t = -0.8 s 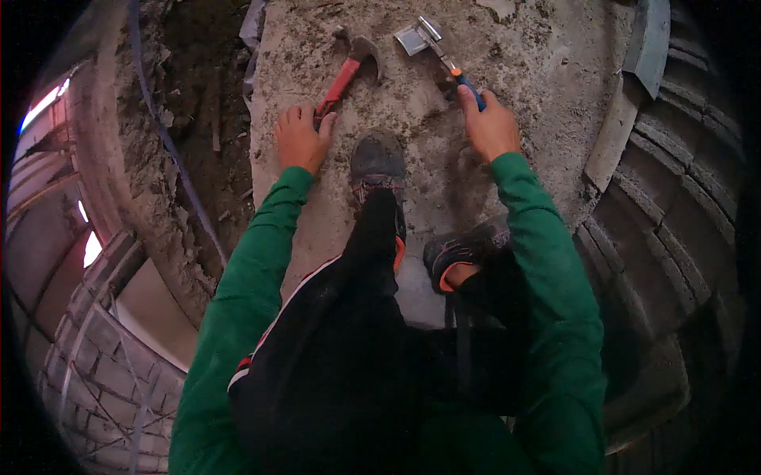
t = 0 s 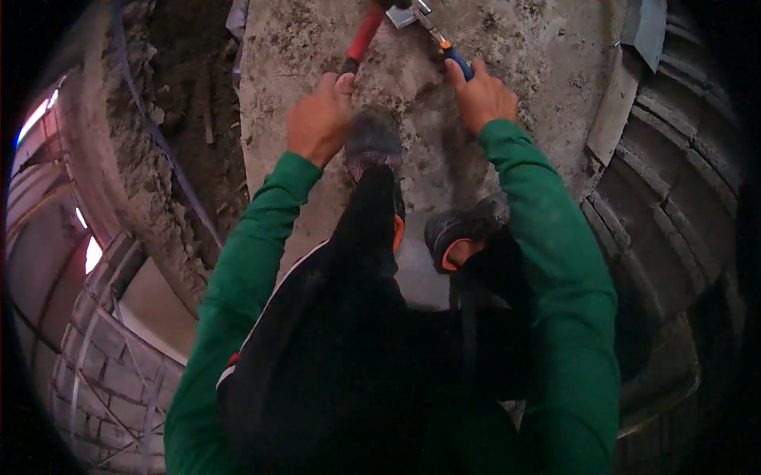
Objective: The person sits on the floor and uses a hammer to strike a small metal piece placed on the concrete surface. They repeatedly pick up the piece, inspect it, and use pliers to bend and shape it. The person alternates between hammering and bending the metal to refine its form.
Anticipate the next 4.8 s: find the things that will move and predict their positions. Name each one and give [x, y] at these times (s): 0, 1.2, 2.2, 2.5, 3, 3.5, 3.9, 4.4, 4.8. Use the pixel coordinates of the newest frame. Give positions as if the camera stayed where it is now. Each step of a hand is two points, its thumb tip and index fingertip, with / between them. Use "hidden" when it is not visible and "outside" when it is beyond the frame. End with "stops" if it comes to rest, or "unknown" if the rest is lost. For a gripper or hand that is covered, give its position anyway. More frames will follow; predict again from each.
red-handled claw hammer: [366, 31] [318, 130] [318, 130] [318, 130] [318, 130] [321, 109] [324, 95] [327, 80] [342, 69]
pliers with blue and orange handles: [445, 46] [457, 111] [350, 63] [349, 88] [395, 101] [348, 114] [398, 64] [412, 68] [429, 66]
small bent silver sheet-metal piece: [407, 13] [399, 118] outside outside [354, 15] [368, 24] [379, 18] [380, 33] [387, 39]
left hand: [350, 82]/[337, 94] [404, 98]/[399, 86] [338, 6]/outside outside [354, 7]/[366, 16] [358, 9]/[369, 17] [343, 33]/[331, 34] [333, 105]/[314, 112] [329, 93]/[322, 94]
right hand: [448, 63]/[474, 74] [515, 113]/[505, 83] [470, 116]/[467, 112] [468, 114]/[468, 105] [481, 117]/[485, 106] [467, 100]/[468, 62] [429, 72]/[443, 53] [427, 69]/[448, 56] [440, 67]/[451, 54]

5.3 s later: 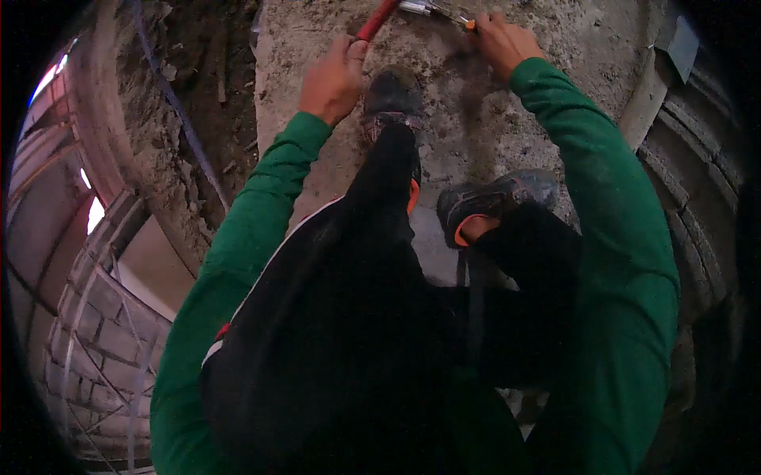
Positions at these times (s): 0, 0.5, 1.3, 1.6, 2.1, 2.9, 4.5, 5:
red-handled claw hammer: [377, 20] [398, 34] [337, 47] [360, 27] [401, 19] [402, 12] outside outside
pliers with blue and orange handles: [468, 24] [471, 24] [538, 71] [563, 78] stops
small bent silver sheet-metal piece: [416, 6] [433, 3] outside outside [448, 8] [447, 4] stops
left hand: [360, 47]/[352, 49] [371, 62]/[362, 60] [333, 77]/[321, 79] [353, 56]/[342, 50] [394, 43]/[378, 37] [392, 40]/[377, 30] [402, 26]/[386, 24] [395, 21]/[377, 22]
right hand: [470, 33]/[481, 23] [478, 37]/[483, 24] [535, 80]/[537, 67] [509, 39]/[521, 16] [465, 18]/[469, 9] stops

